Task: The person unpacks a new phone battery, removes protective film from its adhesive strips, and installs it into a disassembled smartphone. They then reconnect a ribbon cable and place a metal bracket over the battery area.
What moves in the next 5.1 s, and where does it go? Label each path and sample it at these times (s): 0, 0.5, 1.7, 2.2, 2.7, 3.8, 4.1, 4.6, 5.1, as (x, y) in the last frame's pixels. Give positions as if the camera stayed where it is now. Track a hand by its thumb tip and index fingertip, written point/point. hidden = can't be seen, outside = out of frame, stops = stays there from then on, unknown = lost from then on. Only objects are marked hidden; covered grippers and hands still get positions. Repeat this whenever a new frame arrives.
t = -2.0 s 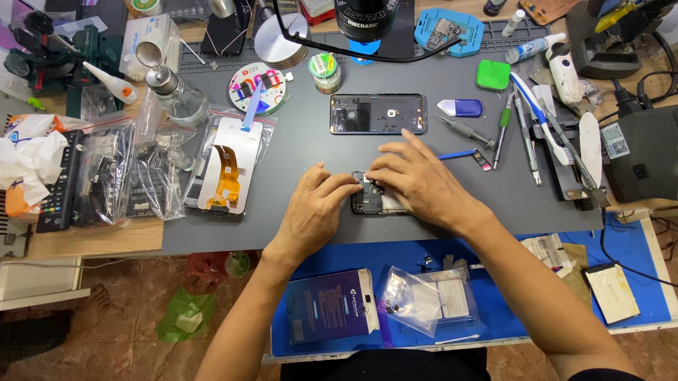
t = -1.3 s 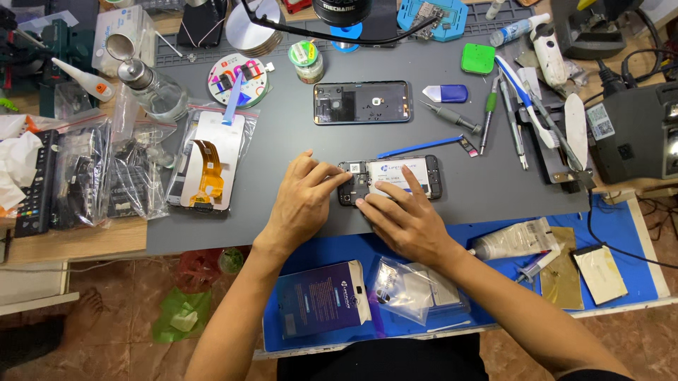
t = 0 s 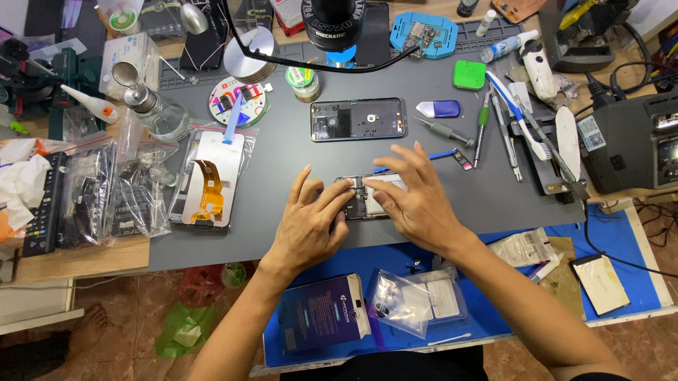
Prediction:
grey precision screwdriver: (446, 130) (446, 130) (442, 128) (443, 130) (440, 129) (448, 126) (423, 175) (387, 204) (382, 204)
left hand: (341, 215)/(352, 190) (345, 215)/(350, 204) (361, 122)/(360, 116) (369, 122)/(364, 117) (345, 143)/(344, 140) (393, 117)/(386, 115) (357, 170)/(350, 165) (337, 189)/(331, 185) (327, 195)/(321, 192)
right hand: (372, 194)/(367, 183) (367, 189)/(366, 181) (442, 134)/(449, 126) (444, 135)/(448, 129) (443, 135)/(450, 131) (449, 133)/(453, 121) (415, 178)/(418, 167) (384, 206)/(388, 196) (374, 214)/(377, 193)

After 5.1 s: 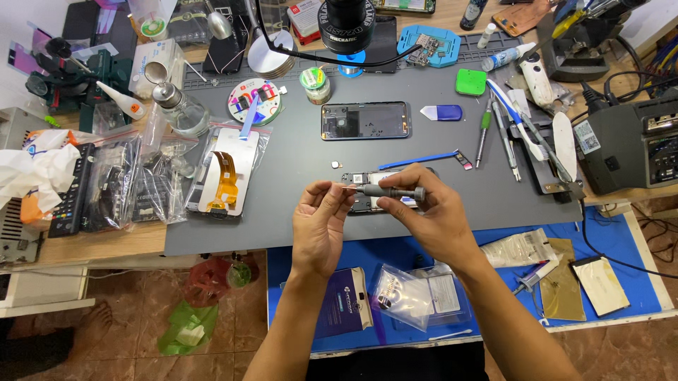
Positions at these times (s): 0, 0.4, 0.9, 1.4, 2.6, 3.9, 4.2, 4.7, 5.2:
grey precision screwdriver: (387, 192) (379, 171) (373, 169) (368, 180) (404, 156) (471, 166) stops
small square metal bracket: (335, 164) (335, 164) (335, 164) (335, 164) (335, 164) hidden (363, 191) stops
left hand: (335, 186)/(330, 184) (371, 205)/(355, 175) (353, 212)/(363, 201) (354, 214)/(362, 203) (354, 212)/(364, 202) (344, 188)/(338, 168) (355, 204)/(360, 195) (362, 208)/(362, 196) (360, 206)/(360, 194)
right hand: (379, 202)/(383, 182) (377, 183)/(398, 143) (375, 180)/(376, 151) (368, 187)/(366, 167) (397, 167)/(418, 136) (372, 183)/(373, 185) (366, 183)/(372, 188) (375, 183)/(369, 182) (375, 193)/(372, 189)

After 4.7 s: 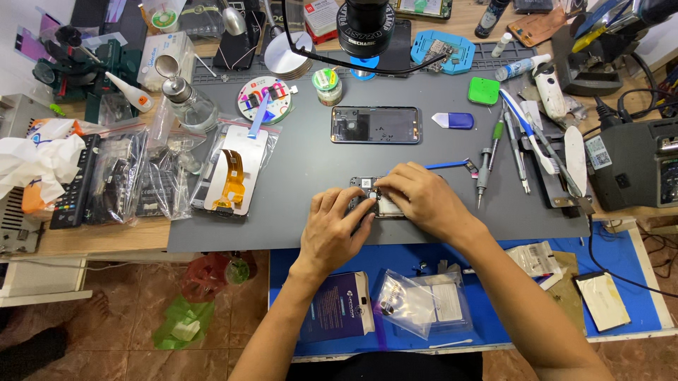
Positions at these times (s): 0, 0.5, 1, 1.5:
left hand: (371, 213)/(372, 201) (369, 211)/(370, 199) (369, 212)/(370, 199) (356, 204)/(361, 198)

